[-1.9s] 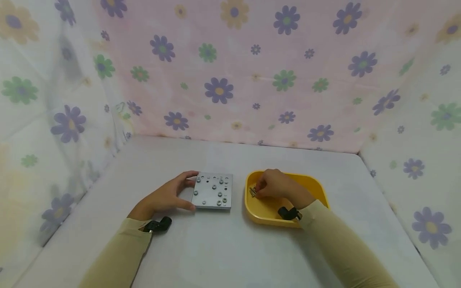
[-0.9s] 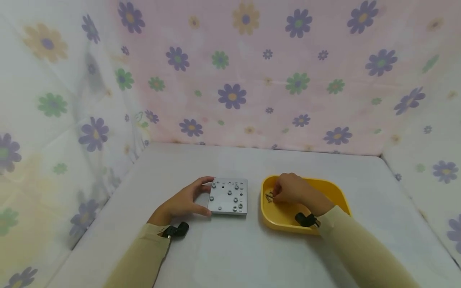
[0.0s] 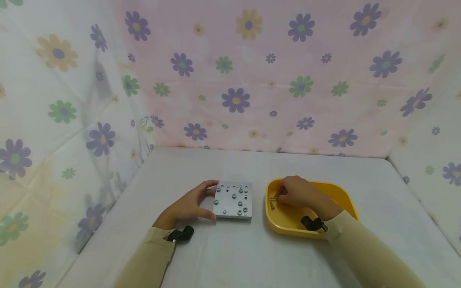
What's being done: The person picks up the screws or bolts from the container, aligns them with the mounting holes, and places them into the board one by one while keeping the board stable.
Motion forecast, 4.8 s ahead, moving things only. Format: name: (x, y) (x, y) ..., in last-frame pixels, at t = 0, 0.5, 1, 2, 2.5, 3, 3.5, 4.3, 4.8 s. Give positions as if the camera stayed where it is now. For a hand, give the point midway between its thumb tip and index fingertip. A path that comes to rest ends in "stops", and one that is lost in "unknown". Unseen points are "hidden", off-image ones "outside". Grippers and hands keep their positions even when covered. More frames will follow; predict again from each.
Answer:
long silver screw: (274, 196) (272, 195) (272, 192) (269, 184) (266, 181) (260, 181) (257, 186) (250, 192) (247, 194)
right hand: (273, 199) (272, 196) (272, 191) (268, 182) (265, 178) (258, 179) (255, 184) (246, 190) (241, 194)

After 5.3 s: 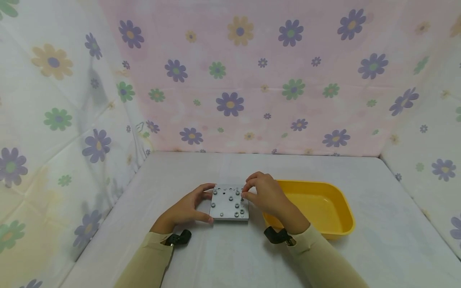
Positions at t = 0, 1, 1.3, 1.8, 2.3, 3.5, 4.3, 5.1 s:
right hand: (237, 196) (237, 199) (237, 200) (238, 201) (237, 201) (240, 195) (254, 192) (266, 193)

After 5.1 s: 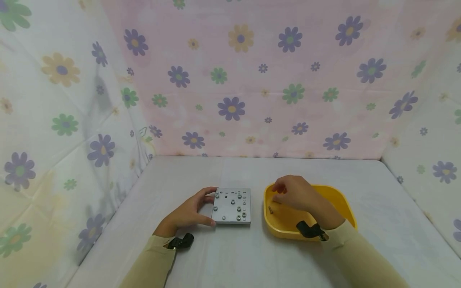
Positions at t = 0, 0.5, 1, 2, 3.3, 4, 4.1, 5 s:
long silver screw: hidden (277, 202) (277, 202) (277, 202) (268, 207) (270, 203) (270, 202) (269, 192)
right hand: (267, 196) (272, 195) (277, 199) (273, 203) (264, 207) (265, 206) (265, 205) (264, 195)

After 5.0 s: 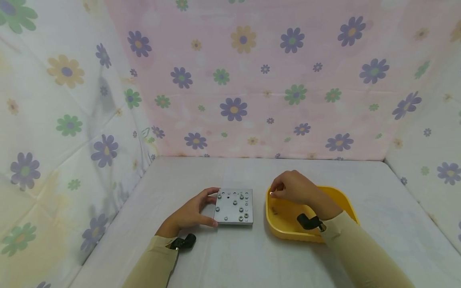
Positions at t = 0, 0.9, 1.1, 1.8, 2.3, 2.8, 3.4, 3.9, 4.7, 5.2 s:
long silver screw: (272, 193) (262, 188) (258, 184) (247, 185) (240, 188) (230, 194) stops
right hand: (266, 196) (257, 187) (254, 184) (242, 184) (235, 187) (226, 192) stops

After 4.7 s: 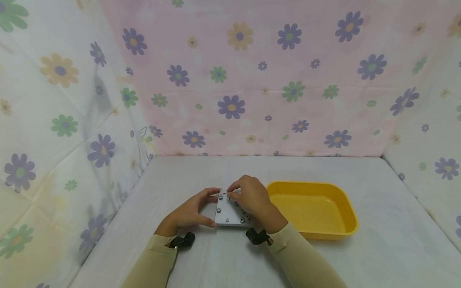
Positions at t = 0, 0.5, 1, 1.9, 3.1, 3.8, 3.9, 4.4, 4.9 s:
right hand: (224, 194) (224, 193) (224, 193) (225, 196) (224, 198) (228, 193) (229, 193) (236, 192) (246, 197)

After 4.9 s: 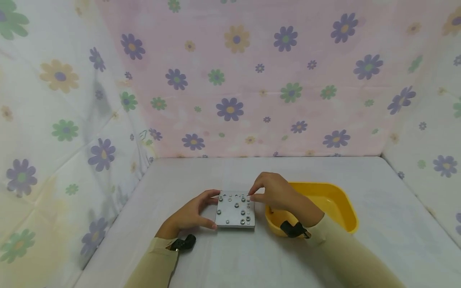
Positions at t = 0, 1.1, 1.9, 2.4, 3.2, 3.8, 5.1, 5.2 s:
short silver screw: (271, 210) (271, 210) (271, 210) (271, 210) (275, 211) (275, 209) (273, 202) (273, 200)
right hand: (245, 198) (269, 203) (272, 209) (268, 212) (269, 212) (269, 210) (269, 202) (269, 201)

